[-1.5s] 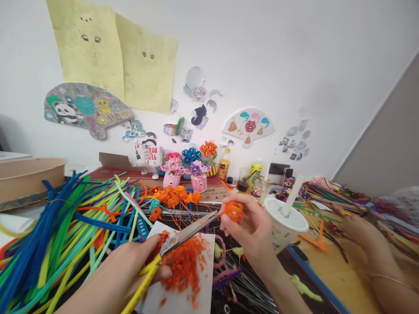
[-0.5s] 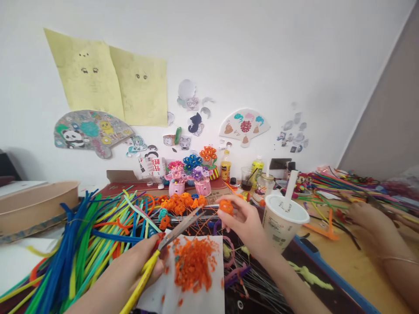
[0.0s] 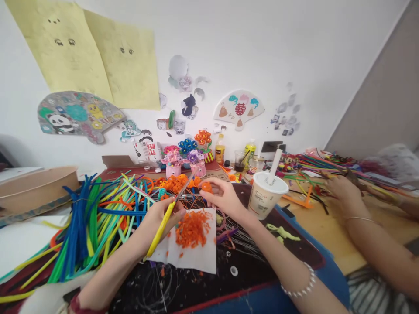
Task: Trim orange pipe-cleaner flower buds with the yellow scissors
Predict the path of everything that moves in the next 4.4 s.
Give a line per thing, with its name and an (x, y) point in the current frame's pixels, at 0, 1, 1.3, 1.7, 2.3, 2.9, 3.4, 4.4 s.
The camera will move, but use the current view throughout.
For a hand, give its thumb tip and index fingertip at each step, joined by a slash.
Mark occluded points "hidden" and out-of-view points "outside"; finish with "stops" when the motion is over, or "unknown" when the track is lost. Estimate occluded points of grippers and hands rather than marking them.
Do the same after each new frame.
yellow-handled scissors: (174, 201) (171, 201) (163, 200) (170, 201) (171, 202) (169, 202) (167, 203) (159, 199)
left hand: (189, 211)/(181, 218) (188, 210)/(180, 218) (183, 202)/(177, 217) (191, 207)/(183, 219) (192, 211)/(184, 220) (191, 213)/(184, 223) (187, 212)/(181, 222) (169, 204)/(160, 214)
right hand: (200, 193)/(201, 185) (195, 187)/(188, 173) (190, 191)/(188, 177) (187, 188)/(188, 193) (189, 189)/(190, 194) (192, 191)/(191, 194) (197, 186)/(193, 174) (196, 203)/(195, 189)

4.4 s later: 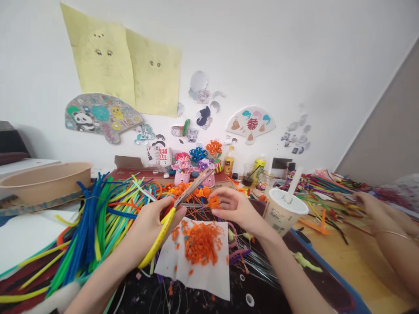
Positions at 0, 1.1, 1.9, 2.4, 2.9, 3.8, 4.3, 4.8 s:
yellow-handled scissors: (176, 204) (175, 215) (177, 217) (177, 219) (174, 216) (176, 228) (183, 229) (186, 247)
orange pipe-cleaner bud: (214, 201) (227, 192) (229, 193) (229, 192) (223, 191) (232, 184) (238, 183) (209, 168)
left hand: (186, 211)/(176, 221) (175, 223)/(165, 226) (183, 228)/(169, 235) (182, 229)/(167, 241) (175, 227)/(164, 233) (154, 218)/(166, 222) (171, 221)/(170, 215) (166, 226)/(172, 231)
right hand: (213, 213)/(212, 198) (224, 196)/(228, 188) (225, 196)/(230, 189) (225, 196)/(230, 189) (221, 197)/(225, 187) (232, 191)/(227, 176) (239, 189)/(235, 174) (209, 174)/(203, 169)

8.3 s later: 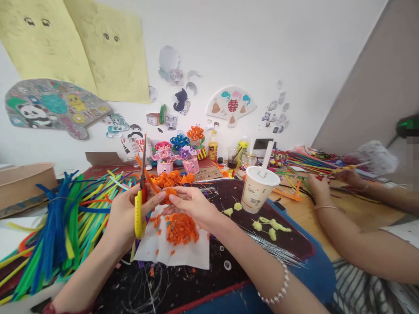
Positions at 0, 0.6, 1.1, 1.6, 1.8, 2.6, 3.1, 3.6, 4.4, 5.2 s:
yellow-handled scissors: (141, 190) (145, 189) (142, 189) (140, 189) (135, 186) (129, 186) (120, 184) (104, 183) (141, 192) (142, 188)
orange pipe-cleaner bud with long tail: (169, 195) (168, 196) (166, 200) (161, 204) (163, 199) (159, 205) (157, 211) (150, 223) (176, 190) (168, 201)
right hand: (167, 196)/(160, 193) (163, 200)/(156, 192) (160, 205)/(153, 196) (155, 209)/(150, 204) (158, 205)/(160, 194) (157, 210)/(148, 207) (154, 215)/(148, 217) (152, 231)/(139, 229) (166, 198)/(176, 189) (155, 215)/(162, 201)

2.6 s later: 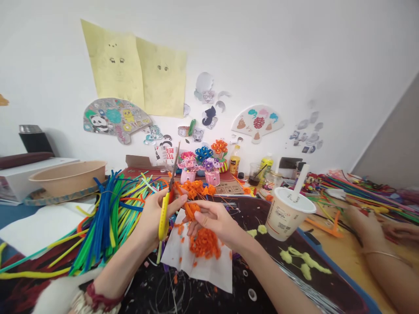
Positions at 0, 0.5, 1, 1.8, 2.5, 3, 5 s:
yellow-handled scissors: (170, 188) (163, 186) (152, 183) (174, 195) (177, 192) (167, 182) hidden
orange pipe-cleaner bud with long tail: (192, 210) (190, 216) (186, 226) (207, 199) (197, 208) (171, 212) hidden
pale yellow pipe-cleaner bud: (252, 233) (252, 233) (252, 233) (252, 233) (252, 233) (252, 233) (256, 210)
left hand: (191, 196)/(183, 202) (185, 192)/(177, 198) (176, 185)/(169, 189) (183, 206)/(167, 213) (198, 203)/(187, 206) (186, 192)/(177, 195) unknown
right hand: (192, 215)/(182, 210) (190, 219)/(182, 219) (190, 234)/(175, 230) (199, 205)/(205, 198) (187, 220)/(191, 207) (253, 219)/(254, 227) (260, 218)/(259, 220)

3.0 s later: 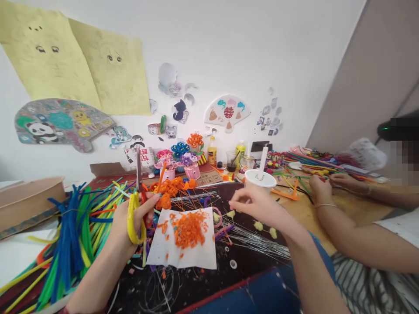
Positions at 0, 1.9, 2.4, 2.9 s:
yellow-handled scissors: (139, 189) hidden (161, 198) (162, 200)
orange pipe-cleaner bud with long tail: (149, 218) hidden (171, 218) (171, 219)
pale yellow pipe-cleaner bud: (231, 214) (231, 196) (230, 200) (224, 216)
right hand: (228, 205)/(229, 211) (234, 202)/(234, 204) (230, 206)/(232, 205) (227, 214)/(226, 218)

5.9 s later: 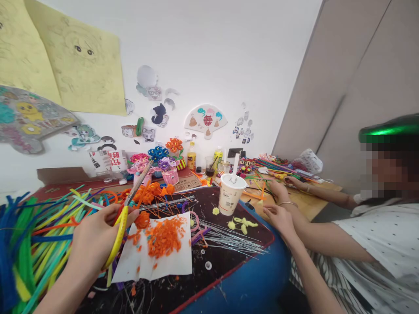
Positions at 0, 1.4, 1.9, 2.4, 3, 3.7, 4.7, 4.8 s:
orange pipe-cleaner bud with long tail: (142, 220) (145, 224) (144, 224) (143, 224) (143, 225) (145, 223) (157, 204) (160, 197)
right hand: (263, 209)/(263, 209) (257, 206)/(257, 204) (242, 223)/(241, 221) (241, 229)/(237, 220) (245, 217)/(243, 214) (196, 224)/(187, 223) (150, 213)/(154, 203) (154, 205)/(158, 198)

